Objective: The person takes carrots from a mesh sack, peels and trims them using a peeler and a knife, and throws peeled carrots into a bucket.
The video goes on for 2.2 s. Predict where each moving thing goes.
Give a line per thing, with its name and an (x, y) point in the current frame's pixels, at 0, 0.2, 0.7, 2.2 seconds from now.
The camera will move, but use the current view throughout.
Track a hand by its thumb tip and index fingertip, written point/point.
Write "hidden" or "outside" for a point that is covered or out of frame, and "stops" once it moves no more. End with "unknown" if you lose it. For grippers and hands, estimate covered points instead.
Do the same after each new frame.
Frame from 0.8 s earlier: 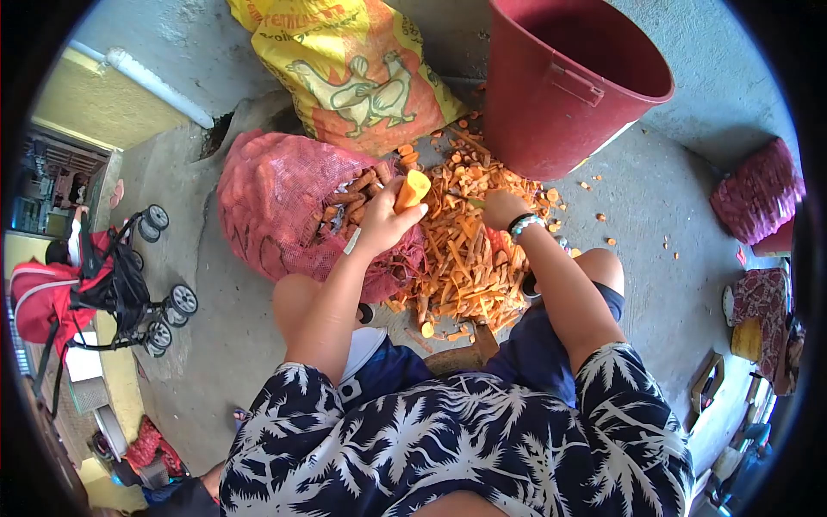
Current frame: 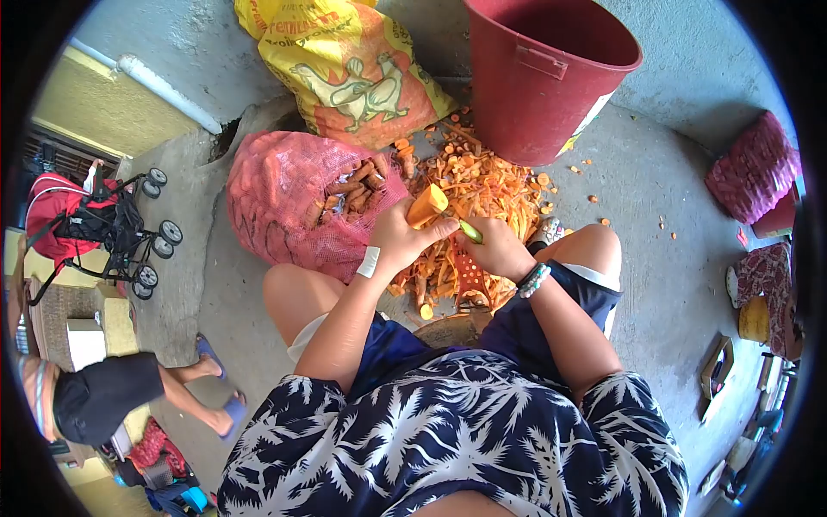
peeled carrot: (425, 207) (424, 204) (422, 203) (418, 188)
green-handled knife: (465, 227) (459, 221) (451, 217) (471, 186)
left hand: (455, 224)/(433, 209) (451, 213)/(427, 214) (444, 204)/(415, 219) (443, 193)/(432, 176)
right hand: (462, 237)/(468, 236) (457, 230)/(461, 230) (455, 229)/(456, 226) (474, 202)/(485, 198)

